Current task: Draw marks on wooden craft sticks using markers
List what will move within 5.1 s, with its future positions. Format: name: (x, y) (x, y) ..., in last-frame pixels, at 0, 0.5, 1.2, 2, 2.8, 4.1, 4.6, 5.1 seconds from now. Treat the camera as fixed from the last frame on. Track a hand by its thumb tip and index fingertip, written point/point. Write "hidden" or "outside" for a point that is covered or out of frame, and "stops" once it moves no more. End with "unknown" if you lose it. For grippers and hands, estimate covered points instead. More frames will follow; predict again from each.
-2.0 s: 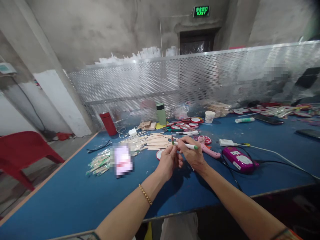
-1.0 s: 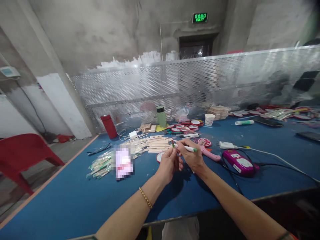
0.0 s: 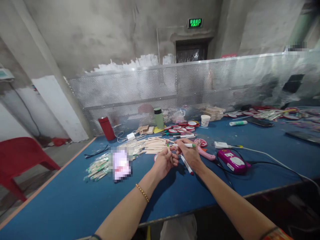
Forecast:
left hand: (174, 151)/(175, 149) (174, 149)/(175, 152) (181, 151)/(178, 155) (182, 152)/(179, 155) stops
right hand: (176, 138)/(176, 144) (174, 141)/(175, 144) (178, 142)/(180, 146) (177, 146)/(178, 150) stops

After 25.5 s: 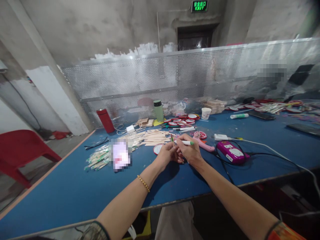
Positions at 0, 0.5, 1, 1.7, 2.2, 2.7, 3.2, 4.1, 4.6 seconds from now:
wooden craft stick with colored tip: (172, 139) (173, 139) (167, 135) (165, 134) (164, 133) (164, 132) (165, 133) (174, 134) (173, 133)
white marker with green end: (185, 143) (194, 140) (196, 156) (193, 155) (193, 155) (193, 155) (193, 155) hidden hidden
white marker with dark tip: (187, 129) (187, 129) (187, 129) hidden hidden hidden hidden (178, 145) (178, 141)
left hand: (183, 145)/(178, 149) (181, 144)/(179, 149) (173, 137)/(173, 141) (172, 136)/(171, 141) (171, 135)/(171, 140) (170, 135)/(170, 140) (172, 135)/(171, 140) (180, 139)/(180, 145) (179, 139)/(178, 143)
right hand: (176, 139)/(178, 143) (184, 134)/(181, 133) (192, 154)/(189, 154) (181, 126)/(180, 127) (186, 116)/(184, 118) (181, 124)/(182, 123) (184, 121)/(184, 113) (177, 132)/(185, 123) (184, 127)/(187, 121)

